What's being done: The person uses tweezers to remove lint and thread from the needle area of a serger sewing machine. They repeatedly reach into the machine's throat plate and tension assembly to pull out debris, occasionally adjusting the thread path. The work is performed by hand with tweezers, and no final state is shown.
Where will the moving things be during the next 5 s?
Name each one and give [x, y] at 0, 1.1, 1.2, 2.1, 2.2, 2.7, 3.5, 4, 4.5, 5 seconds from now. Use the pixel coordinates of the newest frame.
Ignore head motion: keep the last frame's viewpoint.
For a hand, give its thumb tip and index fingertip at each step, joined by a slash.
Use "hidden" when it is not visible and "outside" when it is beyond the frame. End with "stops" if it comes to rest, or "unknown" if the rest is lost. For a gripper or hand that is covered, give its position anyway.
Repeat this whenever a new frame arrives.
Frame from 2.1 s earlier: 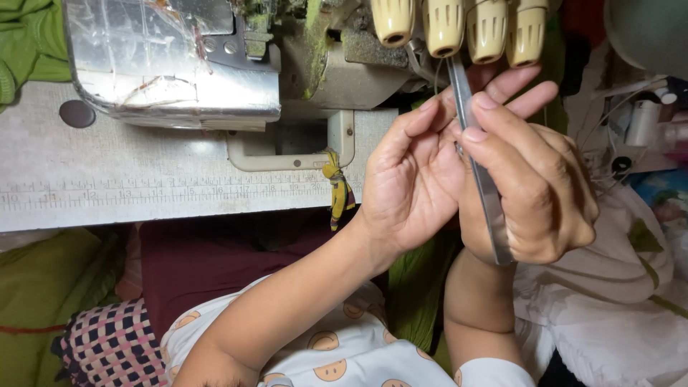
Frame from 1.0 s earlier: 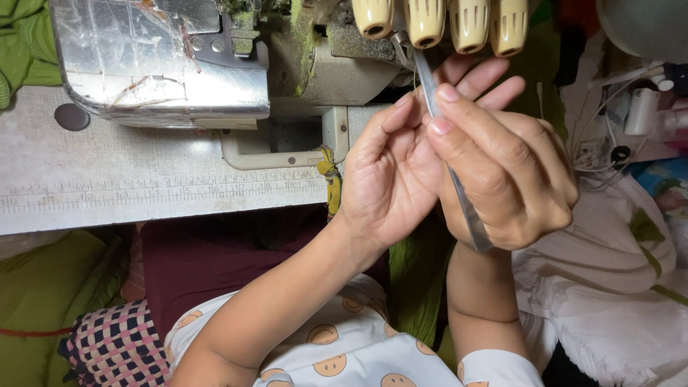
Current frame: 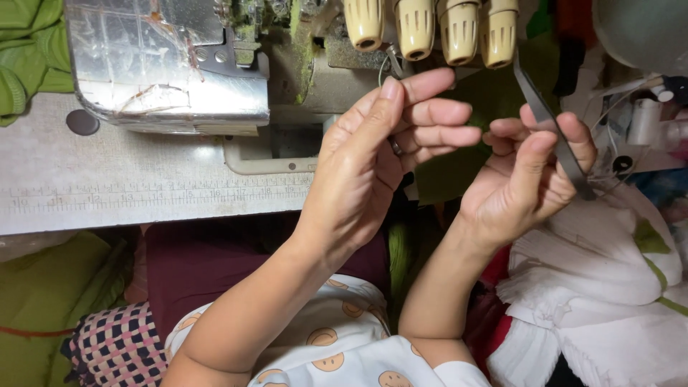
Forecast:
metal tweezers: [548, 125] [487, 111] [488, 111] [478, 99] [478, 100] [470, 109] [461, 124] [495, 114] [483, 173] [469, 188]
light green thread: [382, 71] [393, 72] [394, 71] [394, 67] [394, 67] [439, 86] [413, 85] [385, 84] [409, 92] [398, 92]
left hand: [392, 88]/[449, 78] [405, 90]/[461, 112] [408, 90]/[460, 109] [403, 88]/[459, 102] [400, 85]/[459, 95] [419, 153]/[435, 111] [391, 73]/[364, 96] [350, 56]/[340, 84] [343, 85]/[335, 123] [362, 100]/[356, 130]
right hand: [546, 139]/[568, 118] [496, 100]/[463, 123] [495, 96]/[468, 112] [484, 88]/[456, 140] [484, 92]/[462, 108] [464, 113]/[479, 108] [448, 127]/[458, 121] [500, 121]/[503, 112] [480, 175]/[497, 170] [463, 169]/[470, 170]

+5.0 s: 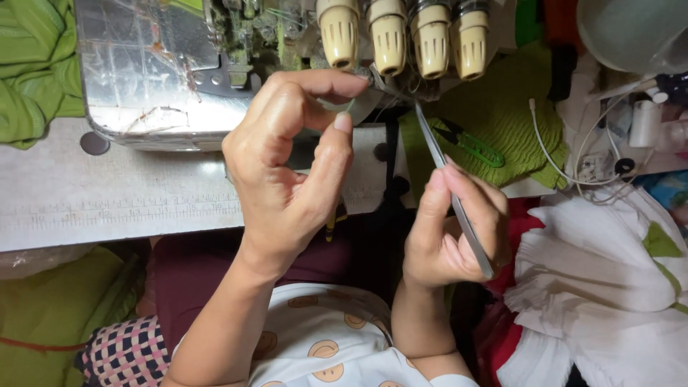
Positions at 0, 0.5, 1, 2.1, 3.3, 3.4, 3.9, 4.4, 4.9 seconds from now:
metal tweezers: [453, 191] [465, 188] [518, 217] [308, 120] [390, 177] [391, 177] [360, 191] [418, 210] [403, 166]
light green thread: [371, 104] [391, 106] [374, 116] [258, 177] [263, 109] [257, 101] [237, 87] [251, 92] [258, 125]
beige hinged machine cover: [360, 105] [360, 105] [360, 105] [293, 93] [328, 163] stops
left hand: [337, 112]/[336, 140] [357, 113]/[353, 145] [326, 215]/[314, 241] [143, 291]/[145, 293] [80, 66]/[95, 86] [104, 59]/[110, 74] [96, 64]/[114, 83] [173, 131]/[172, 145] [139, 161]/[142, 164]
right hand: [447, 173]/[453, 175] [463, 169]/[462, 166] [525, 221]/[536, 215] [312, 87]/[316, 120] [380, 158]/[379, 156] [381, 147]/[385, 143] [353, 162]/[344, 166] [389, 184]/[407, 191] [384, 140]/[390, 141]

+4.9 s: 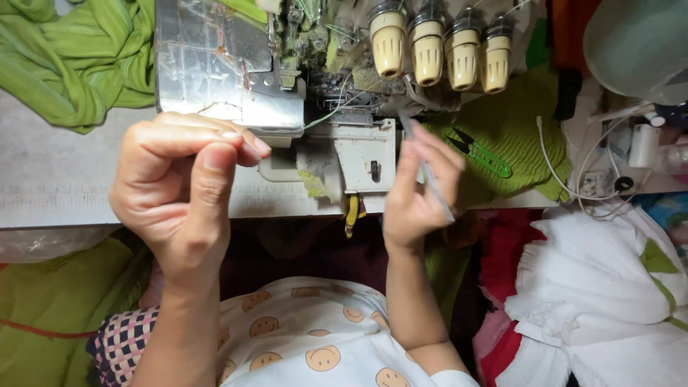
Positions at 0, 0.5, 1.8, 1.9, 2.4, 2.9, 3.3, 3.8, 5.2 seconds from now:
metal tweezers: [426, 168] [367, 197] [443, 224] [447, 227] [408, 218] [413, 218] [435, 192] [435, 214] [467, 205]
light green thread: [317, 120] [314, 104] [352, 194] [351, 191] [327, 168] [363, 110] [380, 113] [394, 107] [372, 174]
left hand: [221, 144]/[219, 148] [247, 163]/[251, 163] [379, 263]/[388, 235] [369, 242]/[382, 211] [351, 222]/[385, 194] [364, 231]/[380, 196] [374, 173]/[350, 174] [390, 115]/[347, 146] [276, 289]/[291, 309]
right hand: [410, 144]/[416, 144] [354, 191]/[359, 188] [431, 220]/[387, 216] [439, 232]/[389, 221] [405, 235]/[345, 225] [366, 218]/[370, 234] [382, 199]/[380, 187] [459, 209]/[430, 196] [475, 215]/[478, 204]

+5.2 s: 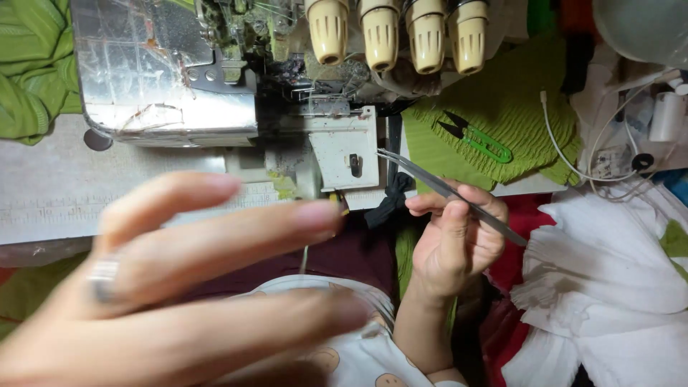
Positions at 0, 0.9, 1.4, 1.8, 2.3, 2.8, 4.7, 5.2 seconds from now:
metal tweezers: [451, 195] [429, 187] [403, 150] [400, 132] [397, 136] [401, 141] [397, 148] [396, 146]
left hand: [193, 318]/[216, 338] [331, 45]/[322, 77] [307, 35]/[346, 40] [295, 49]/[335, 56] [311, 47]/[341, 36] [309, 38]/[335, 46] [253, 81]/[280, 102] unknown
right hand: [460, 205]/[465, 193] [436, 194]/[440, 180] [399, 162]/[416, 160] [394, 145]/[410, 140] [396, 149]/[409, 151] [403, 160]/[418, 158] [396, 165]/[413, 162] [392, 160]/[408, 157]

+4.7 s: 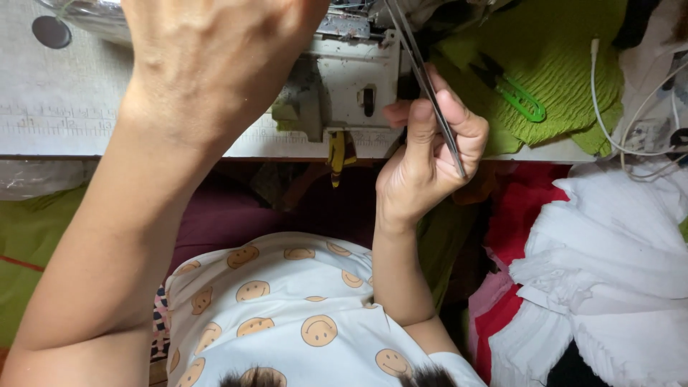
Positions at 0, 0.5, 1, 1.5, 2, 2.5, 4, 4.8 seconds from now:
metal tweezers: [427, 86] [427, 83] [427, 82] [427, 77] [413, 62] [414, 65] [445, 61] [443, 64]
right hand: [423, 108]/[444, 105] [419, 101]/[439, 98] [421, 110]/[445, 106] [424, 102]/[445, 99] [406, 76]/[426, 72] [413, 88]/[433, 83] [444, 73]/[459, 71] [439, 81]/[459, 78]

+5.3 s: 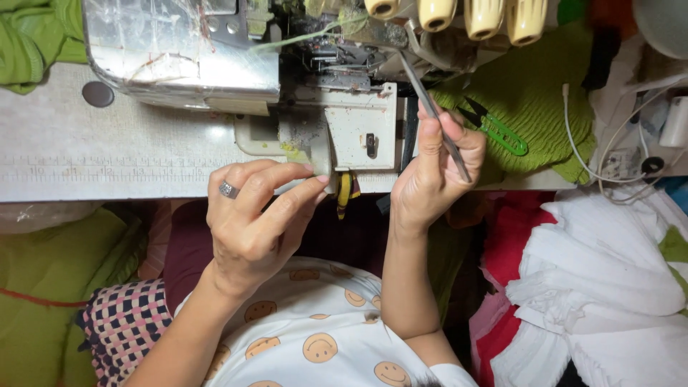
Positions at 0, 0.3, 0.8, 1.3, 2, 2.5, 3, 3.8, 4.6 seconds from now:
left hand: [320, 183]/[322, 182] [307, 183]/[312, 179] [307, 182]/[311, 178] [305, 184]/[310, 180] [311, 183]/[314, 183] [310, 185]/[316, 183] [313, 186]/[318, 183] [320, 195]/[324, 190] [315, 193]/[320, 190]
right hand: [431, 127]/[443, 128] [436, 133]/[453, 130] [438, 129]/[454, 129] [434, 124]/[447, 128] [433, 129]/[451, 129] [435, 125]/[452, 128] [436, 119]/[450, 115] [432, 126]/[448, 121] [433, 125]/[449, 126]

